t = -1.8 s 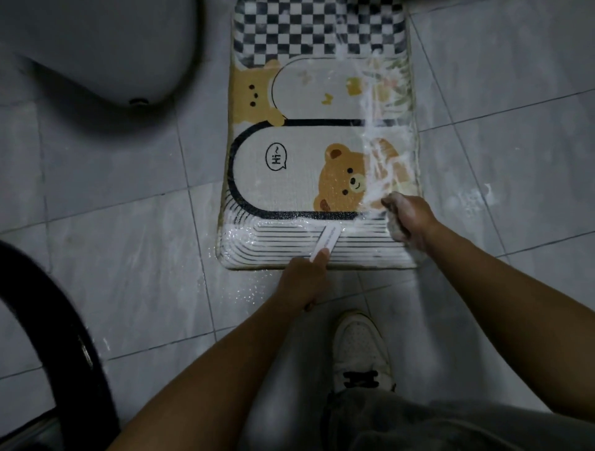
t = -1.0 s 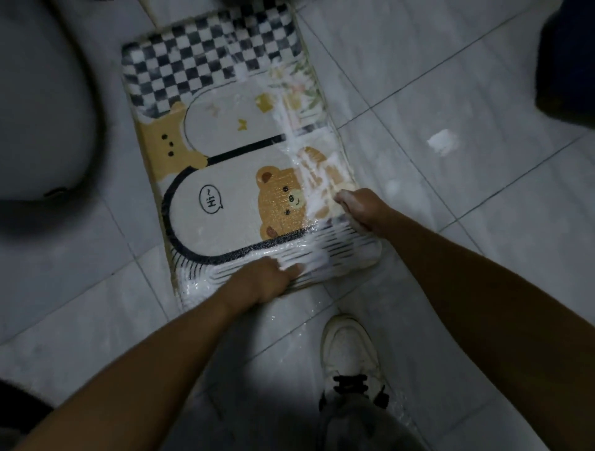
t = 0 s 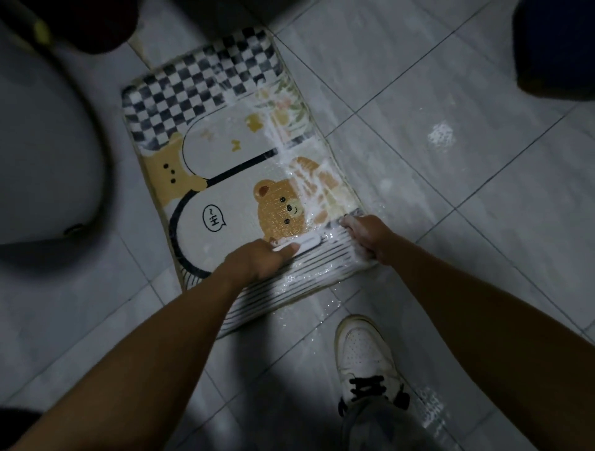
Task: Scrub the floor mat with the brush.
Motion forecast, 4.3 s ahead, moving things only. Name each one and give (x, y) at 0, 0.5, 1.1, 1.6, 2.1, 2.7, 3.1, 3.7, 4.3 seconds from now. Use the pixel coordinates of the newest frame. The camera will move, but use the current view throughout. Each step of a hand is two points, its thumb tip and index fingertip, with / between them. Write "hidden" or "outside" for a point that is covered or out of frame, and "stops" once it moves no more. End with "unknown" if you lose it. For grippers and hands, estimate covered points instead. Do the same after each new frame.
white scrub brush: (292, 245) (232, 278) (211, 289) (224, 282) (253, 269) (235, 280) (324, 264) (325, 240) (261, 273)
left hand: (300, 244)/(278, 257) (239, 275)/(226, 282) (217, 285)/(204, 299) (230, 277)/(217, 285) (259, 266)/(234, 282) (245, 275)/(225, 287) (330, 263)/(300, 274) (331, 242)/(304, 262) (268, 271)/(248, 277)
right hand: (342, 222)/(355, 231) (329, 227)/(341, 236) (318, 233)/(324, 244) (314, 233)/(321, 248) (318, 229)/(325, 244) (337, 213)/(339, 232) (356, 202)/(366, 223) (360, 195)/(364, 221) (350, 200)/(355, 223)

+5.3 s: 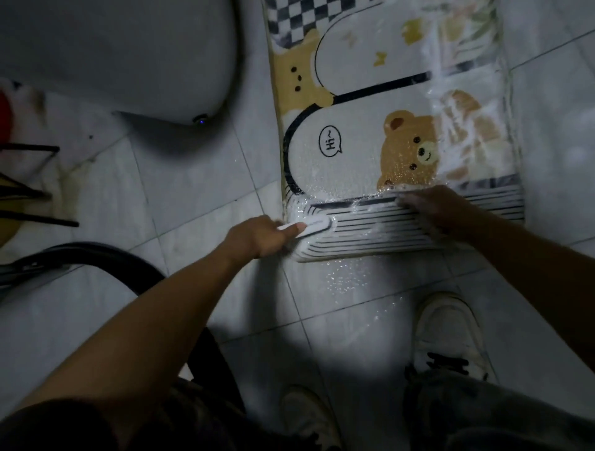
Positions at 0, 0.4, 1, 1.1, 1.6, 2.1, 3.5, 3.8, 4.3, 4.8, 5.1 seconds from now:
white scrub brush: (301, 227) (301, 212) (259, 214) (280, 220) (316, 238) (341, 243) (444, 244) (419, 246) (364, 224) (329, 211) (390, 203)
left hand: (304, 224)/(279, 232) (306, 210)/(277, 215) (268, 212)/(240, 217) (285, 217)/(262, 219) (322, 236)/(301, 245) (345, 242)/(325, 255) (461, 244)/(407, 245) (433, 244)/(395, 244) (378, 222)/(350, 224) (338, 203)/(319, 208) (398, 203)/(361, 222)
right hand: (401, 199)/(404, 214) (400, 199)/(408, 216) (396, 194)/(403, 213) (396, 193)/(407, 214) (396, 192)/(411, 211) (398, 189)/(413, 208) (503, 178)/(510, 215) (508, 176)/(504, 213) (487, 174)/(484, 198) (452, 167)/(462, 203) (442, 172)/(443, 202)

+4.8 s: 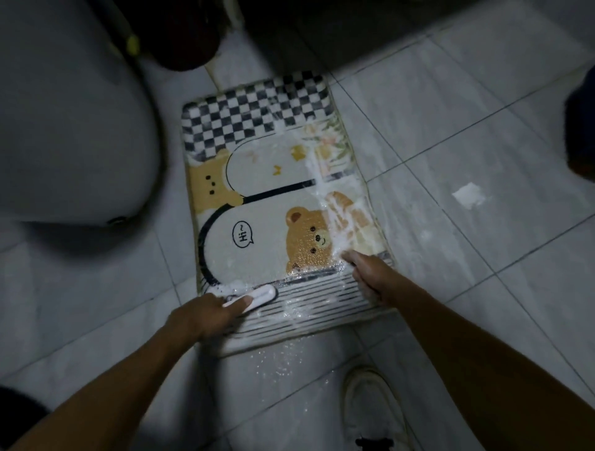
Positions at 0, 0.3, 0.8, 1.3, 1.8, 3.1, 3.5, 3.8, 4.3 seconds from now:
white scrub brush: (248, 299) (302, 286) (313, 287) (322, 281) (326, 276) (170, 304) (195, 302) (185, 295) (223, 294)
left hand: (254, 292)/(241, 297) (307, 286)/(281, 307) (321, 286)/(287, 287) (328, 279)/(297, 298) (334, 274)/(304, 286) (176, 297)/(149, 313) (200, 297)/(179, 307) (191, 288)/(167, 296) (230, 290)/(206, 300)
right hand: (346, 250)/(358, 280) (340, 255)/(346, 280) (344, 255)/(360, 276) (345, 249)/(345, 275) (343, 247)/(351, 278) (337, 249)/(339, 271) (338, 246)/(343, 269) (334, 246)/(341, 272) (329, 239)/(331, 260)

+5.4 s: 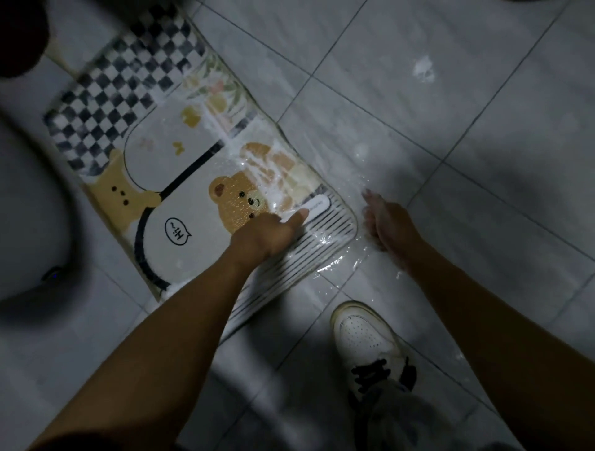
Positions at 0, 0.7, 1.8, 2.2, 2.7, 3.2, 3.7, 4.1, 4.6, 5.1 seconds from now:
white scrub brush: (304, 211) (317, 200) (317, 257) (330, 254) (320, 258) (296, 266) (276, 256) (244, 265) (242, 268) (242, 271)
left hand: (307, 207)/(279, 223) (323, 197)/(303, 231) (322, 256)/(308, 279) (334, 250)/(313, 261) (323, 257)/(295, 269) (296, 265)/(280, 274) (275, 254)/(264, 259) (241, 261)/(232, 282) (242, 263)/(231, 277) (246, 266)/(228, 279)
right hand: (364, 190)/(371, 225) (336, 242)/(344, 190) (345, 248)/(358, 193) (345, 193)/(336, 195) (319, 194)/(336, 201) (305, 186)/(317, 211) (306, 175)/(318, 214) (300, 180)/(299, 216) (289, 179)/(295, 211) (296, 192)/(311, 211)

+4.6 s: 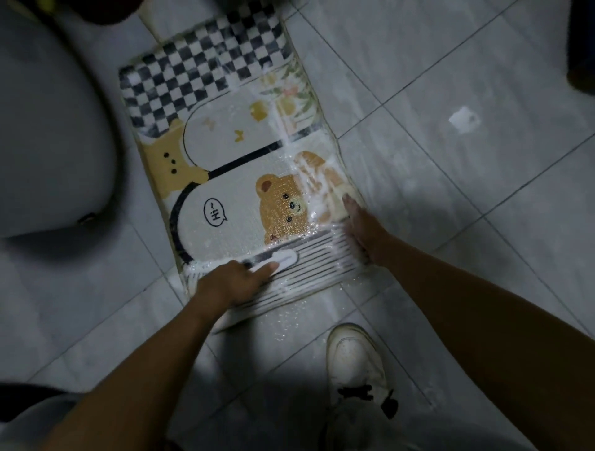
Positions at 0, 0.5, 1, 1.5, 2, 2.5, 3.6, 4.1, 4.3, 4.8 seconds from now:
white scrub brush: (272, 263) (271, 265) (224, 282) (220, 289) (195, 291) (184, 292) (164, 336) (244, 288) (194, 298) (204, 289)
left hand: (279, 259)/(255, 268) (282, 263)/(252, 269) (233, 282)/(216, 298) (223, 288)/(206, 304) (200, 288)/(179, 298) (186, 294)/(158, 313) (169, 330)/(147, 352) (248, 289)/(225, 286) (201, 297)/(185, 312) (209, 287)/(191, 291)
right hand: (340, 193)/(333, 224) (341, 207)/(352, 229) (339, 207)/(356, 229) (297, 241)/(308, 253) (298, 243)/(305, 247) (300, 244)/(307, 255) (304, 234)/(311, 247) stops

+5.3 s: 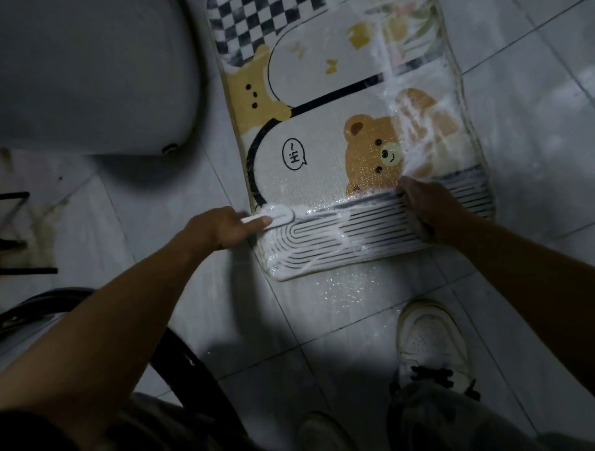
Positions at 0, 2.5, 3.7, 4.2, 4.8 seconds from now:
white scrub brush: (266, 219) (352, 238) (428, 213) (419, 216) (486, 201)
left hand: (272, 215)/(248, 223) (354, 240)/(378, 265) (434, 215)/(450, 261) (423, 218)/(442, 254) (482, 199)/(498, 240)
right hand: (399, 185)/(400, 203) (449, 167)/(445, 181) (497, 132)/(488, 176) (586, 151)/(573, 199) (566, 152)/(558, 202)

